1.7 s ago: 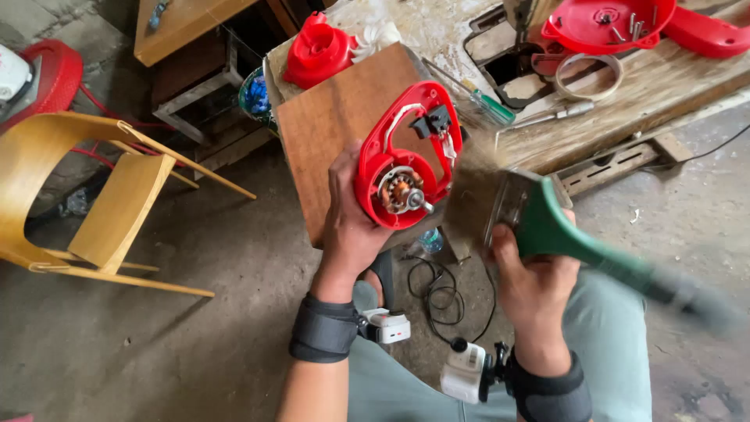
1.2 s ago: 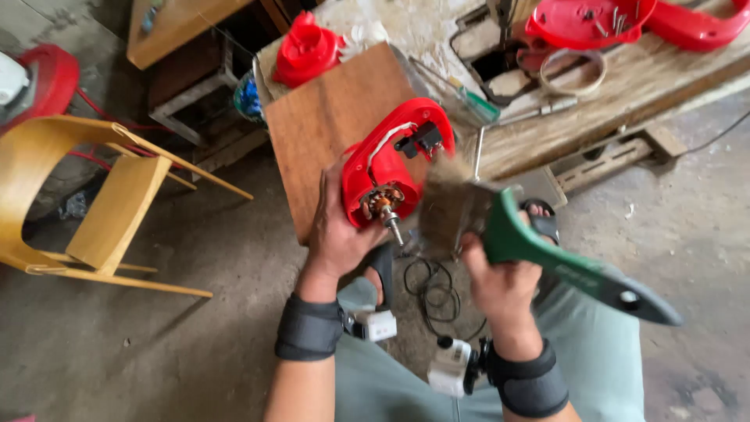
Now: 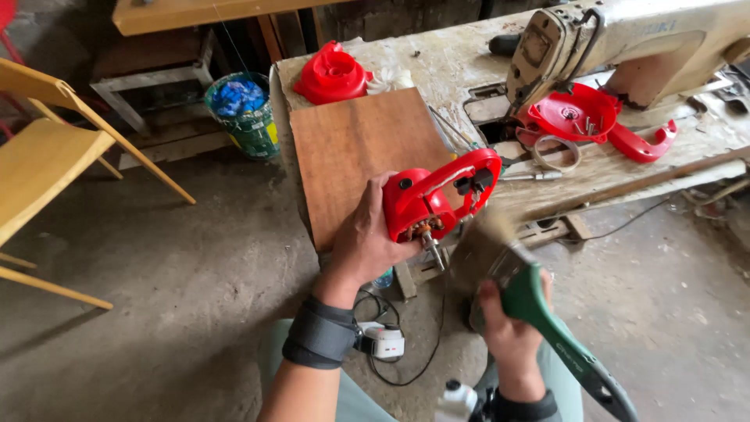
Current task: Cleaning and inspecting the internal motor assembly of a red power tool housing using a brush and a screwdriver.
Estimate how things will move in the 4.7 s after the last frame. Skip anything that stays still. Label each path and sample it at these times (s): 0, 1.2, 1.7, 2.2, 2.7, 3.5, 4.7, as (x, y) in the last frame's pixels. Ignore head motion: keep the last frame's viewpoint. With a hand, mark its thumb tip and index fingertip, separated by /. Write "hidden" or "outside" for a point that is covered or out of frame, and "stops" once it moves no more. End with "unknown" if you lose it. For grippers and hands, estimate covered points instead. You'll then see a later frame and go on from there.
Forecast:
red power tool motor housing: (437, 197) (433, 194) (433, 193) (435, 191) (425, 183) (415, 197) (413, 173)
green-handled paintbrush: (530, 305) (497, 286) (502, 277) (515, 267) (597, 226) (500, 133) (562, 205)
left hand: (426, 237)/(394, 173) (423, 235)/(390, 171) (425, 234)/(390, 171) (423, 231)/(393, 169) (415, 214)/(381, 154) (400, 206)/(382, 156) (419, 160)/(394, 122)
right hand: (488, 285)/(510, 263) (457, 275)/(471, 251) (461, 258)/(479, 241) (475, 250)/(491, 232) (551, 218)/(584, 194) (473, 158)/(477, 130) (509, 229)/(524, 193)

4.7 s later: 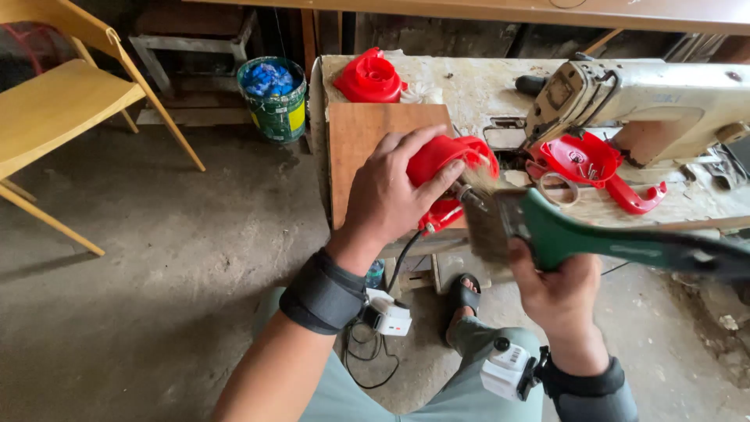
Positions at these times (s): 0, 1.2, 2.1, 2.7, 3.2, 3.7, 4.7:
red power tool motor housing: (450, 176) (457, 193) (434, 229) (435, 225) (437, 220) (439, 205) (437, 187)
green-handled paintbrush: (568, 234) (628, 248) (593, 275) (582, 305) (572, 299) (549, 258) (557, 248)
left hand: (461, 165)/(442, 128) (432, 182)/(418, 139) (414, 221)/(403, 173) (398, 231)/(379, 183) (417, 239)/(377, 180) (426, 216)/(400, 173) (415, 197)/(400, 168)
right hand: (516, 246)/(537, 216) (564, 253)/(609, 220) (529, 273)/(564, 242) (516, 288)/(552, 270) (511, 306)/(542, 287) (494, 263)/(524, 249) (511, 262)/(534, 241)

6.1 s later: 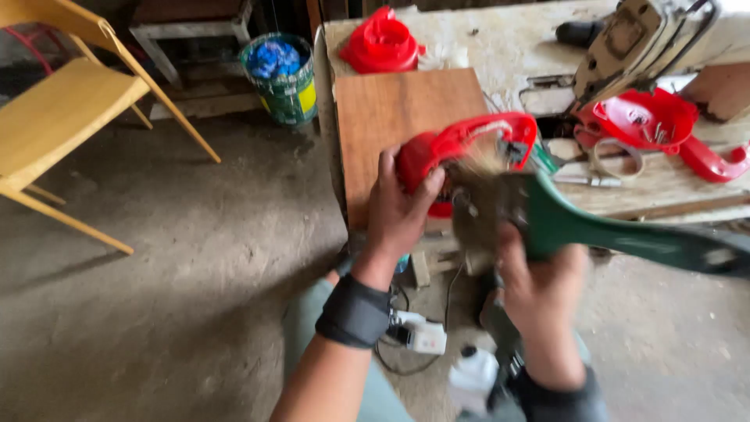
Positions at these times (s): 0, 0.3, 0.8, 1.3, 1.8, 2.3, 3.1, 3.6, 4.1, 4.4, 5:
red power tool motor housing: (461, 157) (462, 163) (462, 168) (465, 159) (461, 161) (467, 169) (454, 161) (480, 167) (452, 147) (453, 140) (452, 149)
green-handled paintbrush: (568, 225) (554, 251) (548, 255) (595, 250) (556, 251) (564, 248) (559, 231) (540, 231) (566, 245) (499, 232) (491, 245)
left hand: (439, 172)/(418, 147) (438, 173)/(415, 148) (438, 185)/(418, 158) (440, 171)/(423, 148) (433, 174)/(411, 147) (444, 180)/(419, 155) (430, 166)/(411, 147) (445, 191)/(428, 160) (412, 161)/(407, 157) (403, 167)/(399, 160) (423, 162)/(401, 155)
right hand: (506, 230)/(526, 206) (486, 254)/(498, 238) (491, 244)/(517, 215) (536, 242)/(571, 222) (490, 260)/(503, 249) (508, 245)/(531, 217) (506, 244)/(520, 233) (481, 243)/(535, 202) (507, 249)/(570, 212) (453, 233)/(470, 192) (490, 275)/(481, 217)

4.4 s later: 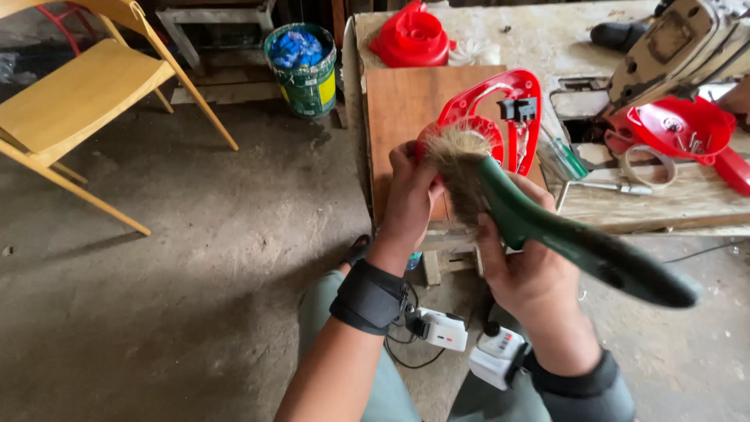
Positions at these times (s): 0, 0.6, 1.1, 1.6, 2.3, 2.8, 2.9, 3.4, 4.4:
red power tool motor housing: (483, 127) (483, 135) (488, 135) (491, 134) (488, 143) (488, 150) (488, 144) (486, 150) (487, 144)
green-handled paintbrush: (533, 220) (522, 234) (594, 184) (573, 194) (589, 192) (596, 186) (598, 189) (666, 139) (623, 162)
left hand: (430, 151)/(424, 145) (453, 147)/(428, 139) (462, 151)/(431, 141) (470, 155)/(434, 140) (478, 162)/(435, 141) (481, 169)/(432, 147) (479, 162)/(433, 143) stops
right hand: (483, 220)/(505, 178) (518, 264)/(514, 205) (546, 217)/(569, 185) (527, 217)/(541, 182) (534, 204)/(567, 183) (543, 202)/(567, 188) (543, 211)/(569, 184) (618, 174)/(641, 129) (580, 201)/(591, 164)

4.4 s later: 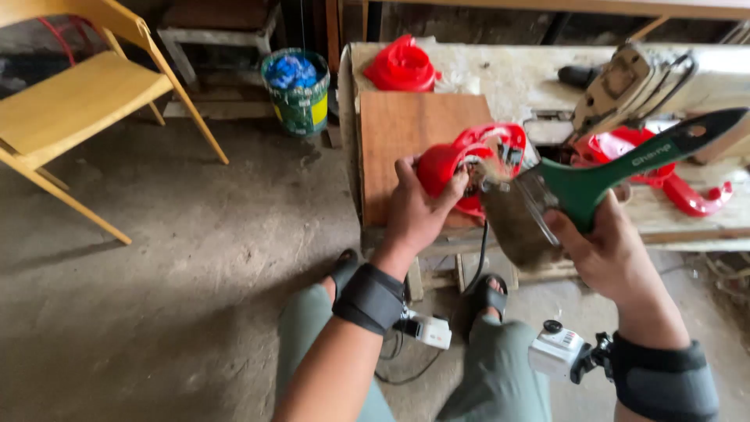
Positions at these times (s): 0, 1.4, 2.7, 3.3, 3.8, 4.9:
red power tool motor housing: (471, 165) (475, 171) (478, 169) (476, 176) (474, 172) (469, 184)
green-handled paintbrush: (586, 183) (500, 294) (567, 245) (591, 274) (571, 293) (579, 257)
left hand: (463, 177)/(423, 159) (460, 180)/(431, 147) (467, 180)/(439, 149) (462, 182)/(435, 151) (458, 179)/(432, 148) (455, 218)/(431, 149)
right hand: (551, 217)/(560, 184) (496, 281)/(491, 251) (521, 229)/(547, 216) (548, 258)/(552, 245) (533, 290)/(543, 287) (540, 233)/(566, 209)

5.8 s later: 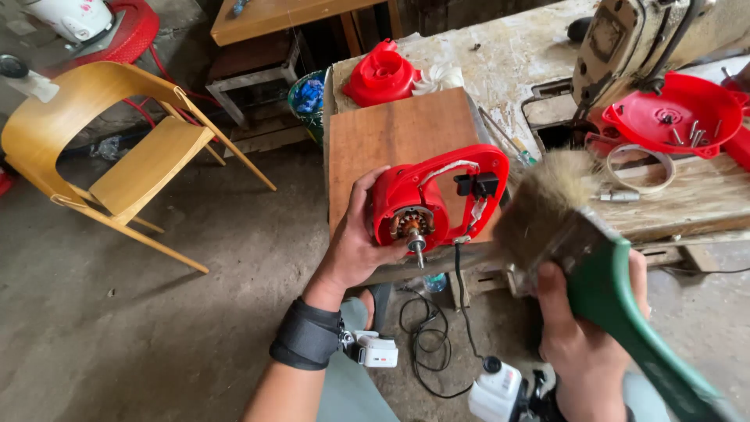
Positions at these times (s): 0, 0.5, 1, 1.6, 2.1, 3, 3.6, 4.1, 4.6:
green-handled paintbrush: (604, 287) (599, 289) (602, 275) (600, 270) (609, 271) (638, 260) (616, 248) (635, 254) (550, 273)
right hand: (546, 265)/(578, 243) (543, 270)/(567, 255) (548, 268)/(569, 243) (547, 245)/(577, 239) (554, 261)/(578, 247) (583, 264)/(635, 255) (556, 247)/(592, 240) (575, 256)/(615, 246) (542, 241)/(534, 220)

